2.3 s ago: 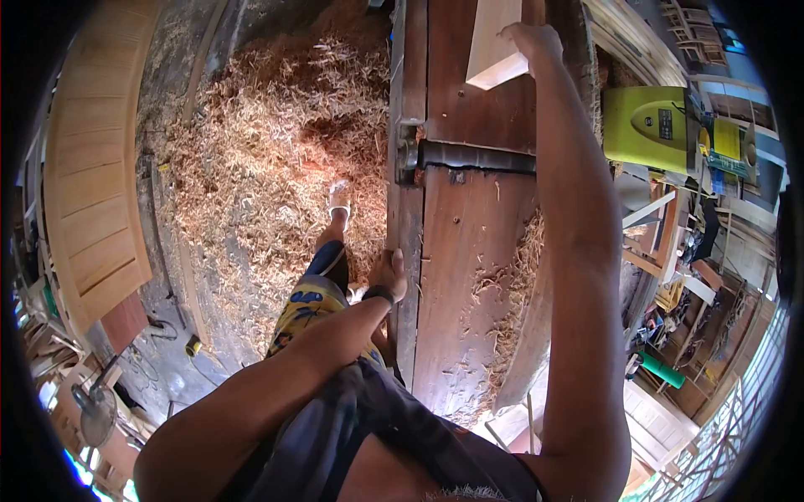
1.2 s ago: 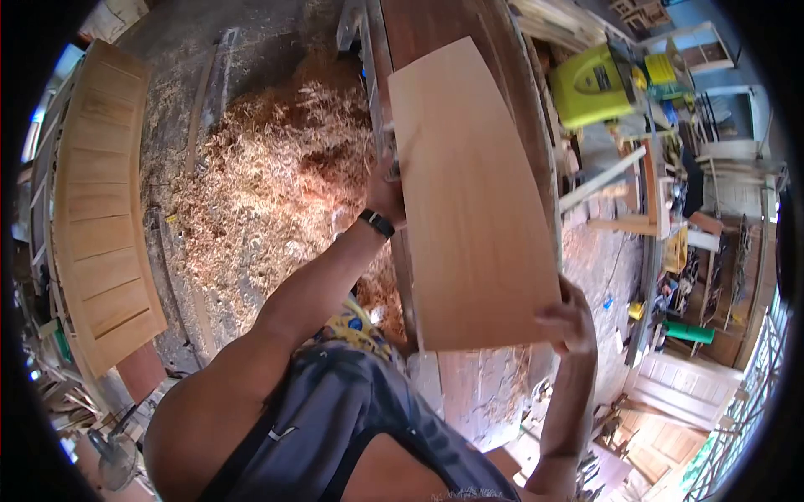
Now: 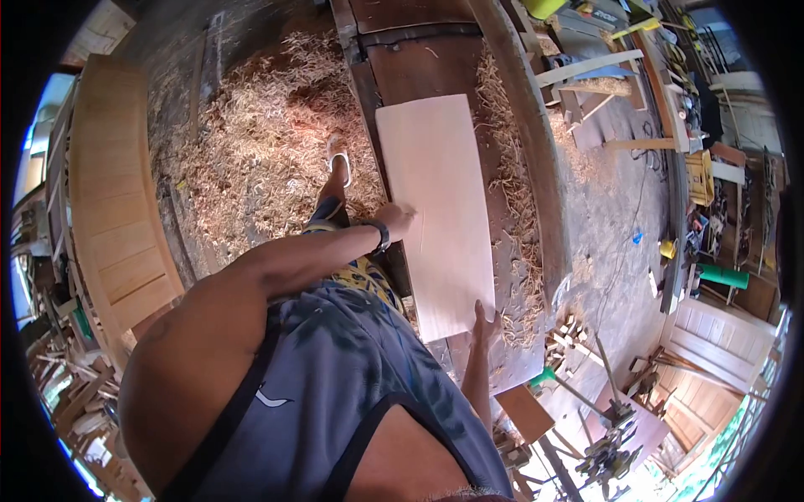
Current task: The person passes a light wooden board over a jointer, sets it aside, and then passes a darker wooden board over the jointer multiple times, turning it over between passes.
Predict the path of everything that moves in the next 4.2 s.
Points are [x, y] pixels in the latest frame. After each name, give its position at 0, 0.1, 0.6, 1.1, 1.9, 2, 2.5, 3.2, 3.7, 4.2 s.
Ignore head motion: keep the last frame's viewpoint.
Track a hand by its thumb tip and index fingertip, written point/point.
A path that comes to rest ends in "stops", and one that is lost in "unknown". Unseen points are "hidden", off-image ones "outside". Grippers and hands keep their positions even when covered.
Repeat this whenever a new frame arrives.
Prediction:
light wooden board: [440, 213] [444, 201] [455, 166] [453, 142] [452, 112] [452, 112] [453, 106] [455, 96] [453, 88] [446, 79]
left hand: [420, 213]/[400, 226] [420, 200]/[404, 211] [443, 126]/[425, 96] [439, 100]/[423, 73] [437, 73]/[423, 50] [437, 73]/[423, 48] unknown
right hand: [477, 302]/[495, 310] [483, 291]/[501, 299] [421, 261]/[441, 237] [420, 236]/[423, 213] [418, 204]/[420, 178] unknown

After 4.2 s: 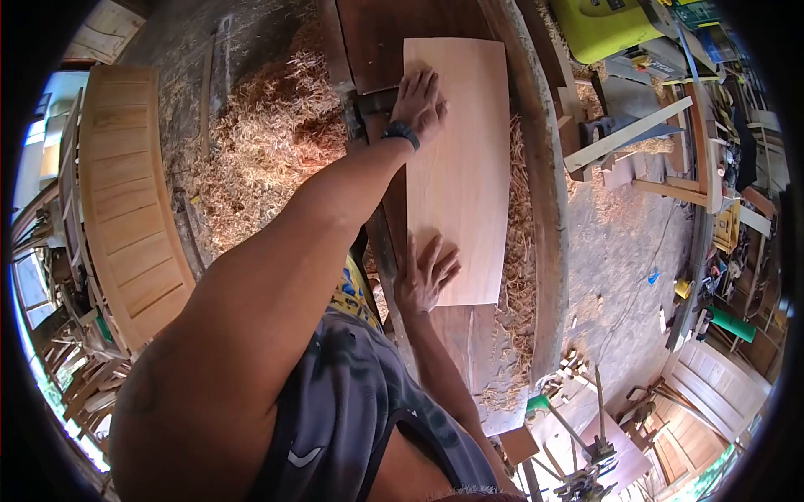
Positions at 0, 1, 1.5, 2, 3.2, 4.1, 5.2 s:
light wooden board: [457, 163] hidden hidden [430, 39] outside [322, 6] [390, 263]

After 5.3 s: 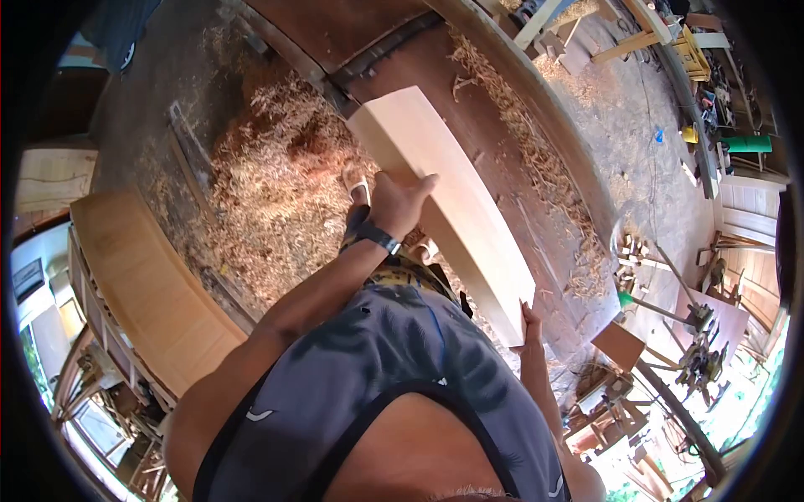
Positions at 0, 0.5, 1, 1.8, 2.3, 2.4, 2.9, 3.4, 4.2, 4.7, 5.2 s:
light wooden board: [452, 207] [538, 225] [533, 244] [496, 246] [491, 182] [488, 177] [480, 153] [468, 134] [463, 120] [466, 115] [457, 106]
left hand: [434, 177]/[402, 175] [541, 329]/[537, 311] [530, 144]/[505, 126] [426, 180]/[405, 174] [444, 142]/[421, 120] [441, 129]/[414, 110] [450, 109]/[427, 83] [441, 91]/[420, 65] [432, 79]/[413, 53] [433, 71]/[416, 45] [430, 66]/[411, 40]
right hand: [530, 299]/[510, 296] [573, 318]/[556, 330] [578, 315]/[557, 328] [541, 313]/[530, 328] [504, 293]/[530, 271] [492, 286]/[514, 258] [478, 259]/[492, 230] [467, 240]/[479, 213] [459, 226]/[474, 198] [456, 219]/[474, 190] [452, 212]/[470, 183]

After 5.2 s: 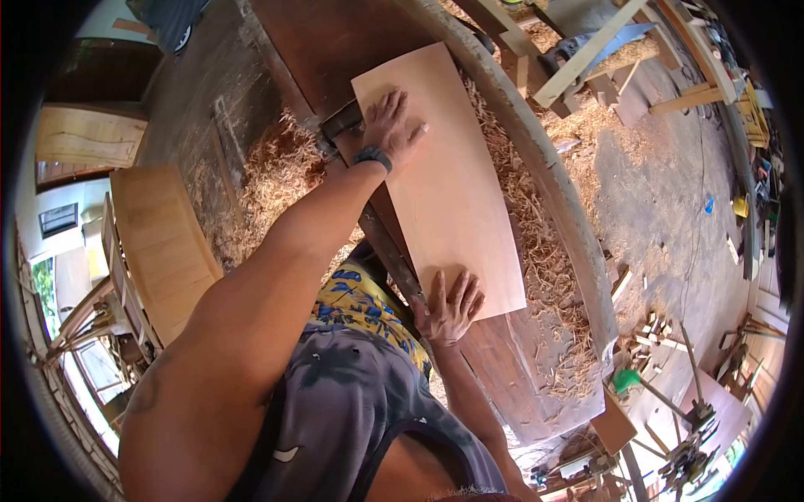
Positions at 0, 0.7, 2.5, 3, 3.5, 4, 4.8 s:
light wooden board: [443, 179] [436, 170] hidden [408, 131] [400, 115] [389, 102] [372, 83]
right hand: [416, 298]/[441, 272] [432, 288]/[456, 258] unknown

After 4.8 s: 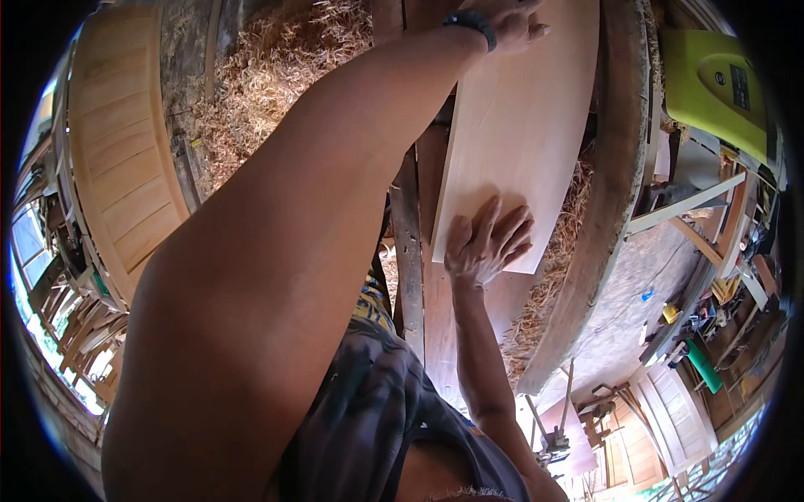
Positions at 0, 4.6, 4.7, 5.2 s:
light wooden board: [519, 107] outside outside outside
right hand: [462, 217]/[499, 197] outside outside [262, 25]/outside

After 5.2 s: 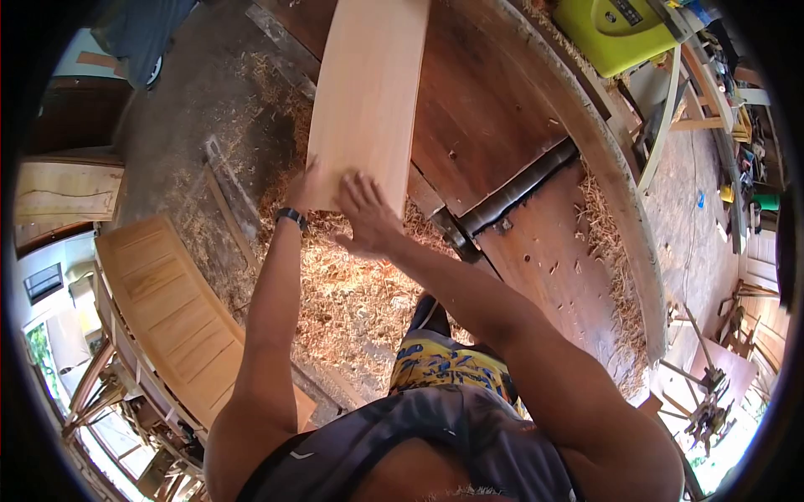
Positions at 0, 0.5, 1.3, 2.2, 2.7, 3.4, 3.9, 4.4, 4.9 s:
light wooden board: [368, 90] [363, 195] [423, 430] [440, 477] [437, 490] [414, 498] [420, 501] outside outside
left hand: [314, 158]/[321, 167] [323, 276]/[339, 281] [395, 444]/[396, 434] [449, 476]/[444, 468] outside/[436, 500] [467, 480]/[473, 473] [514, 462]/[516, 456] [533, 484]/[535, 479] [537, 497]/[540, 491]
right hand: [331, 230]/[336, 186] [420, 305]/[444, 283] [434, 424]/[433, 422] [440, 482]/[434, 474] [424, 484]/[420, 478] [406, 497]/[411, 493] [419, 500]/[423, 494] outside outside

